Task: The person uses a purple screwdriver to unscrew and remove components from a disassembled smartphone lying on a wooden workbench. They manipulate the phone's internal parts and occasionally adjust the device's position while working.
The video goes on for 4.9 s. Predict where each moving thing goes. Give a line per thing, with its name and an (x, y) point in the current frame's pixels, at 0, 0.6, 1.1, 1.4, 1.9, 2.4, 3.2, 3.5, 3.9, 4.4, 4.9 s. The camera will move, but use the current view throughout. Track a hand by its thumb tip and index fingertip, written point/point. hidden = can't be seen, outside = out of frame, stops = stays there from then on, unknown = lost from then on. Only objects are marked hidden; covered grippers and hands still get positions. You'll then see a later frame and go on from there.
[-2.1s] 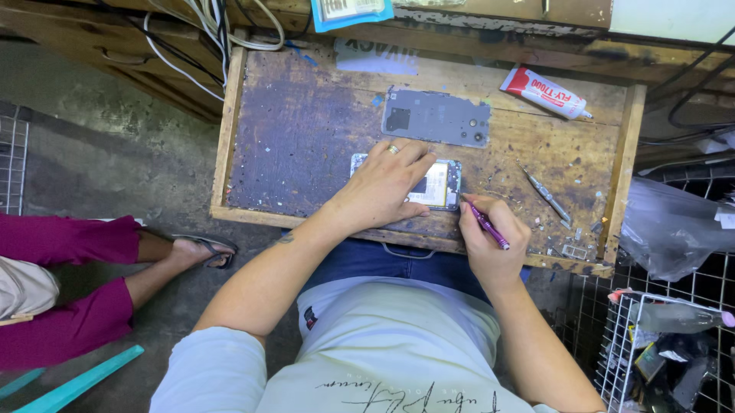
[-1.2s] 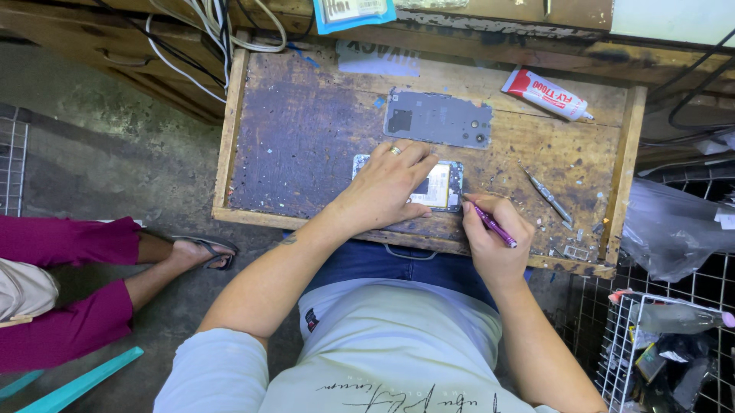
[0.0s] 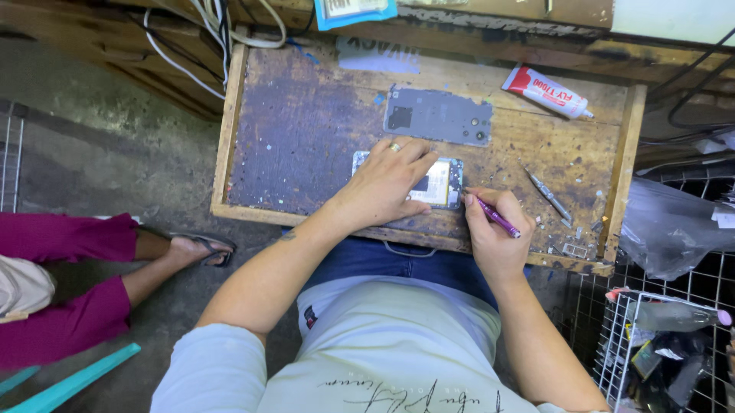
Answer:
purple screwdriver: (495, 216) (519, 206) (462, 195) (470, 191) (499, 159) (588, 289) (497, 221) (490, 227) stops
right hand: (470, 196)/(476, 198) (495, 184)/(493, 173) (461, 199)/(453, 182) (465, 186)/(458, 168) (482, 149)/(486, 136) (556, 278)/(554, 262) (474, 211)/(476, 198) stops

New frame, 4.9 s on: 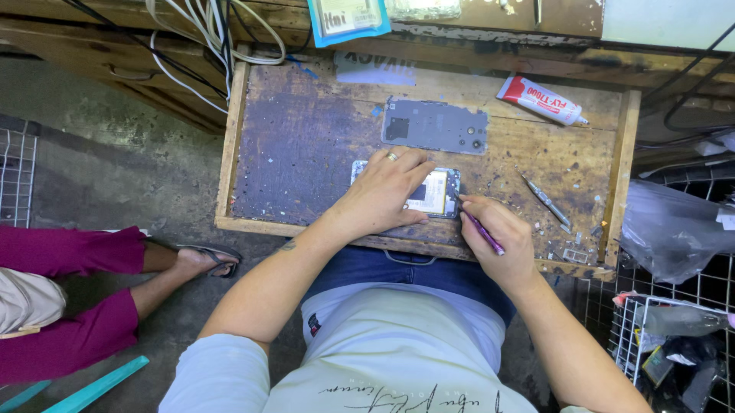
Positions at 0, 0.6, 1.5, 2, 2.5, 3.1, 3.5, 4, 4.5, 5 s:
purple screwdriver: (482, 231) (484, 233) (484, 226) (483, 230) (479, 230) (477, 225) (478, 226) (474, 224) (476, 221) (496, 201)
right hand: (464, 218)/(467, 208) (465, 216)/(469, 206) (466, 213)/(469, 202) (466, 215)/(471, 204) (462, 214)/(465, 202) (461, 208)/(466, 198) (461, 210)/(465, 200) (459, 205)/(463, 195) (460, 203)/(465, 194) (470, 192)/(473, 185)

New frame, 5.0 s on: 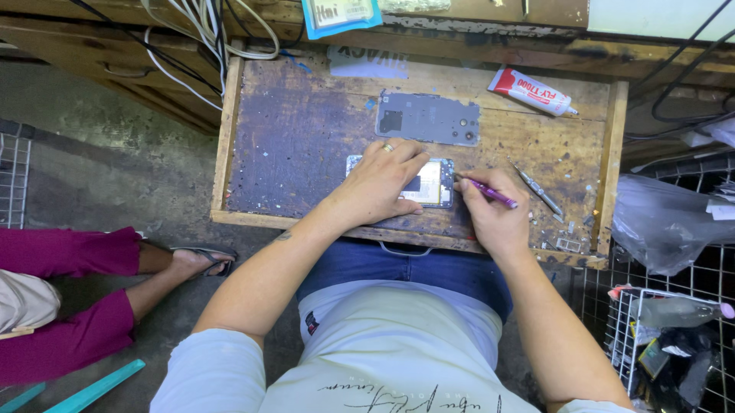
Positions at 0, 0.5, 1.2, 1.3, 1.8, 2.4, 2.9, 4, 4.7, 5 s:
purple screwdriver: (489, 192) (508, 180) (470, 189) (459, 194) (445, 188) (531, 183) (571, 285) (479, 216) stops
left hand: (417, 212)/(429, 155) (418, 210)/(429, 152) (416, 210)/(428, 153) (414, 211)/(426, 154) (415, 210)/(428, 154) (413, 214)/(429, 159) (417, 215)/(429, 154) (437, 184)/(438, 173) (438, 196)/(439, 167) (422, 215)/(427, 158)
right hand: (464, 183)/(466, 176) (482, 170)/(476, 173) (453, 179)/(458, 163) (448, 179)/(451, 164) (455, 183)/(447, 157) (510, 176)/(513, 162) (550, 276)/(544, 257) (459, 208)/(463, 197) stops

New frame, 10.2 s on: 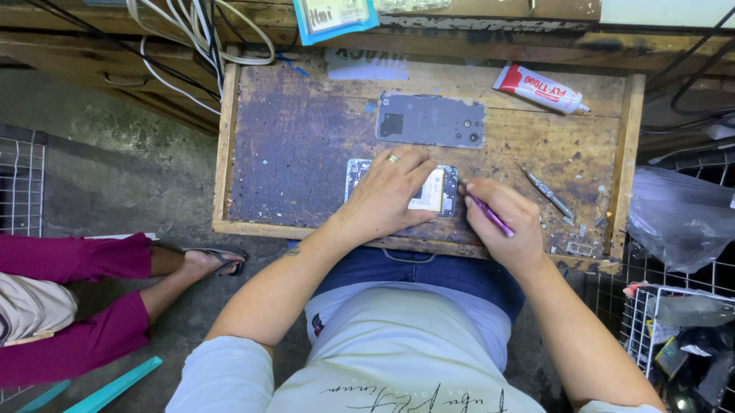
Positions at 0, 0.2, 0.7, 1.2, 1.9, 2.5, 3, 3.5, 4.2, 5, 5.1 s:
purple screwdriver: (489, 213) (486, 218) (487, 218) (485, 217) (483, 213) (484, 221) (485, 225) (477, 230) stops
right hand: (468, 201)/(470, 189) (466, 203)/(468, 193) (466, 204)/(467, 195) (463, 203)/(465, 193) (464, 200)/(465, 189) (464, 204)/(468, 195) (466, 209)/(469, 199) (460, 206)/(461, 191) stops

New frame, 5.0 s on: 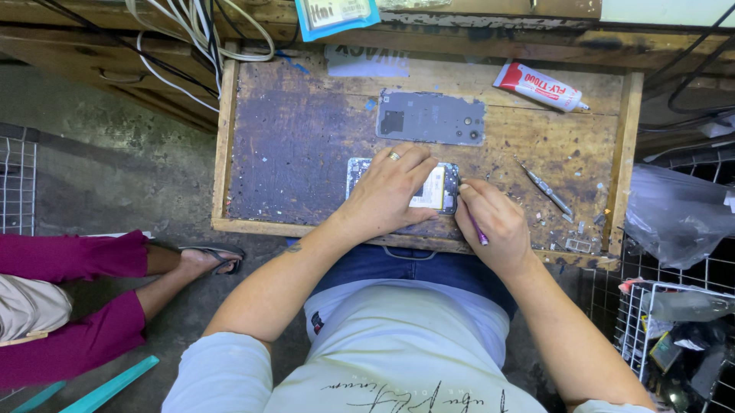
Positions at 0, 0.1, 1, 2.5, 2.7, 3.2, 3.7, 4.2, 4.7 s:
purple screwdriver: (474, 224) (474, 228) (474, 227) (472, 224) (473, 221) (473, 223) (478, 226) (475, 219) (507, 193)
right hand: (458, 201)/(460, 190) (456, 204)/(459, 194) (456, 205)/(459, 193) (455, 200)/(458, 186) (458, 197)/(460, 182) (456, 200)/(459, 185) (461, 203)/(464, 191) (458, 197)/(461, 181) (480, 184)/(480, 173)

